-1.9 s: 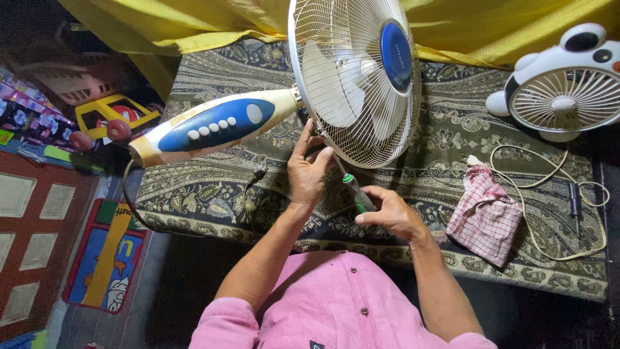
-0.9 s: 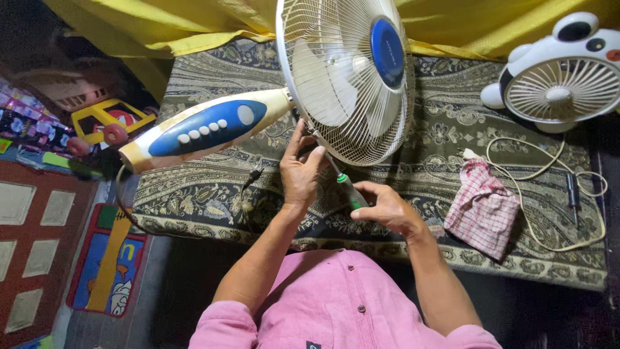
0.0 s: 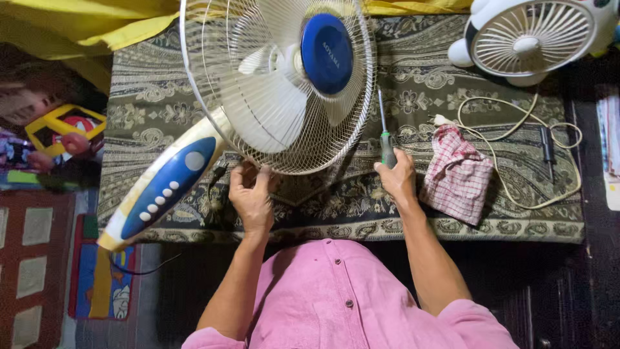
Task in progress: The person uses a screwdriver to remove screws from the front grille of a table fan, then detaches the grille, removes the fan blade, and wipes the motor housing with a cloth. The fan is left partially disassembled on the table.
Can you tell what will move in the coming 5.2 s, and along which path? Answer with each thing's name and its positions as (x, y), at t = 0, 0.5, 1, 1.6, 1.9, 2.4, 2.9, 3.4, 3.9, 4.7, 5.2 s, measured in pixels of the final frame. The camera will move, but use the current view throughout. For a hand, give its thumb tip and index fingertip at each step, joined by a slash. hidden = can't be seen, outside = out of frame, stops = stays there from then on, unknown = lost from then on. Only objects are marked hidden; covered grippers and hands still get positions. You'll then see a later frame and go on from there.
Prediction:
white and blue table fan: (257, 97) (218, 126) (211, 137) (240, 132) (256, 123) (282, 117) (255, 131) (231, 135) (231, 135) (238, 122) (245, 120)
wire front grille with blue cap: (315, 58) (289, 85) (296, 85) (324, 90) (335, 91) (337, 89) (332, 78) (317, 75) (317, 68) (412, 32) (458, 64)
white plastic rim ring: (276, 63) (265, 86) (272, 89) (296, 95) (301, 98) (291, 89) (292, 84) (282, 73) (283, 70) (413, 25) (478, 65)
green-handled screwdriver: (386, 141) (355, 134) (350, 180) stops
left hand: (265, 166)/(256, 160) (250, 187)/(246, 183) (236, 187)/(234, 180) (256, 179)/(253, 176) (265, 176)/(260, 174) (275, 182)/(265, 178) (267, 185)/(254, 169) (262, 159)/(255, 144) (293, 148)/(284, 133) (279, 147)/(266, 126) (273, 145)/(265, 132)
right hand: (379, 165)/(392, 153) (362, 156)/(374, 143) (323, 176)/(326, 166) (303, 184)/(294, 187) (310, 180)/(302, 179) (320, 187)/(317, 188) (314, 189)/(308, 189) (344, 167)/(344, 169) (305, 193)/(348, 147) (482, 116)/(486, 102) (514, 146)/(532, 135)

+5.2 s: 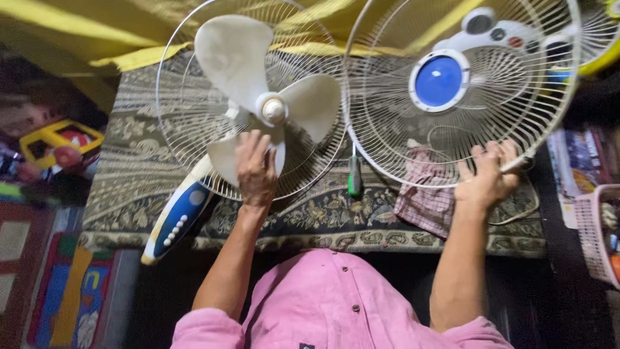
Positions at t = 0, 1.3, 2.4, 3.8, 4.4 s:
white and blue table fan: (254, 121) (254, 121) (213, 109) (194, 113) (194, 113)
wire front grille with blue cap: (444, 81) (439, 98) (370, 112) (374, 127) (381, 132)
white plastic rim ring: (460, 82) (460, 89) (373, 105) (381, 123) (386, 128)
left hand: (277, 148)/(270, 135) (171, 113)/(172, 103) (118, 109)/(103, 95) (315, 162)/(307, 152) (317, 159)/(310, 153)
right hand: (494, 150)/(507, 142) (486, 169)/(498, 160) (431, 161)/(428, 158) (451, 159)/(444, 158) (462, 165)/(453, 162)

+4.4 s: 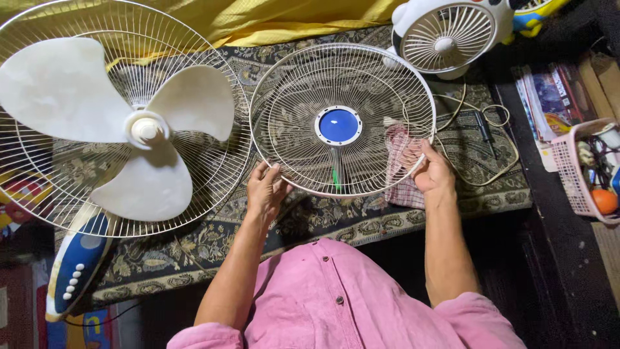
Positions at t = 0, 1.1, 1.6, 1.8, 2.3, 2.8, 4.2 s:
wire front grille with blue cap: (339, 124) (330, 114) (327, 119) (327, 118) (329, 118) (328, 118) (347, 50)
white plastic rim ring: (343, 119) (331, 110) (326, 116) (323, 116) (324, 116) (322, 117) (308, 118)
left hand: (277, 165)/(271, 159) (275, 164)/(271, 154) (273, 153)/(269, 140) (276, 153)/(272, 150) (277, 159)/(275, 153) (277, 154)/(278, 151) (266, 154)/(259, 145)
right hand: (427, 141)/(419, 141) (404, 149)/(421, 142) (318, 186)/(314, 177) (312, 181)/(309, 175) (312, 178)/(310, 173) (317, 175)/(313, 176) (387, 61)/(388, 57)

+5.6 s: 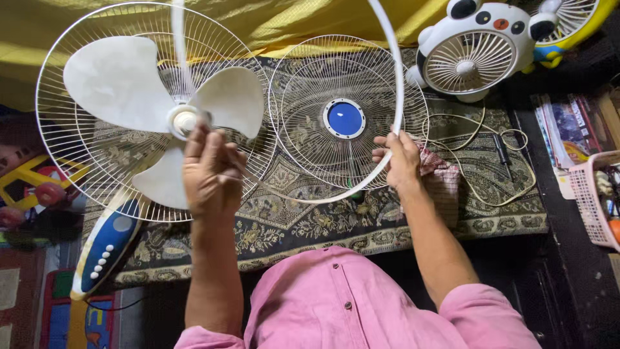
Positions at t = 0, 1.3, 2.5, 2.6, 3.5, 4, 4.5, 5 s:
white plastic rim ring: (291, 87) (343, 104) (335, 99) (335, 99) (335, 99) (335, 99) (333, 95) (342, 92)
small white panda-face fan: (475, 53) (475, 53) (475, 53) (475, 53) (482, 34) (475, 39) (476, 56) (476, 56)
left hand: (214, 137)/(206, 118) (295, 148)/(286, 136) (381, 108)/(377, 103) (393, 92)/(391, 91) (461, 0)/(449, 2) (466, 2)/(449, 0) (339, 90)/(331, 71) (295, 146)/(268, 130)
right hand: (391, 135)/(388, 128) (410, 144)/(422, 134) (460, 124)/(459, 120) (469, 123)/(466, 120) (576, 46)/(535, 53) (558, 60)/(530, 62) (408, 121)/(422, 102) (418, 104)/(433, 88)

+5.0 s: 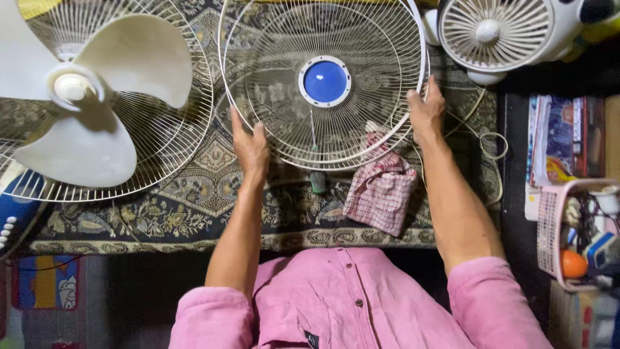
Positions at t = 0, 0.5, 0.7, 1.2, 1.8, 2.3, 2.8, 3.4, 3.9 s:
wire front grille with blue cap: (325, 80) (320, 89) (317, 97) (275, 234) stops
white plastic rim ring: (323, 63) (308, 72) (306, 77) (296, 162) stops
green-handled screwdriver: (316, 163) (316, 163) (318, 158) (345, 192) (284, 198) (348, 170) (455, 174) (469, 209) (469, 209)
pink checkered cloth: (381, 187) (381, 187) (381, 187) (381, 187) (381, 187) (381, 187) (381, 187) (381, 187) (369, 179)
left hand: (258, 126)/(227, 105) (261, 135)/(246, 117) (281, 147)/(282, 140) (305, 166)/(309, 167) (258, 176)/(259, 160) (343, 176)/(344, 157) (442, 188)/(443, 167) (367, 189)/(363, 170) (360, 193)/(359, 191)
right hand: (410, 90)/(431, 71) (342, 181)/(344, 175) (309, 188)/(329, 170) (360, 223)/(359, 204) (300, 228)/(296, 203) (353, 201)/(358, 182) (441, 204)/(452, 190) (414, 198)/(431, 181) (385, 195)/(385, 183)

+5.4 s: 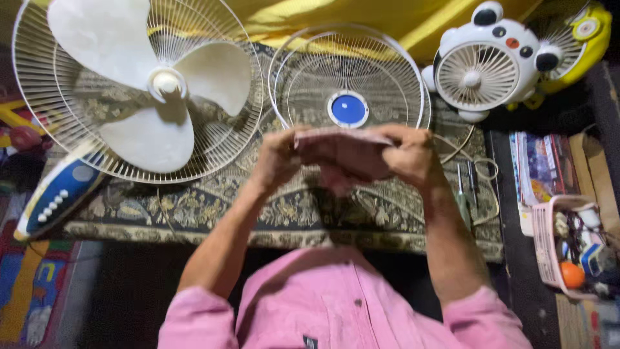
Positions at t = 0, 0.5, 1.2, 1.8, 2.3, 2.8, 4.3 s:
white and blue table fan: (150, 97) (150, 97) (150, 97) (150, 97) (150, 97) (150, 97) (147, 74)
pink checkered cloth: (344, 157) (334, 146) (326, 168) (328, 177) (326, 155) (343, 180) (306, 155)
left hand: (317, 144)/(320, 131) (301, 115)/(307, 109) (304, 168)/(281, 125) (298, 145)/(300, 148) (316, 145)/(317, 133) (321, 170)/(320, 163) (130, 90)/(118, 77)
right hand: (393, 150)/(370, 128) (364, 165)/(356, 138) (357, 155)/(368, 130) (366, 133)/(361, 140) (325, 174)/(330, 164) (353, 180)/(356, 163) (155, 79)/(166, 74)

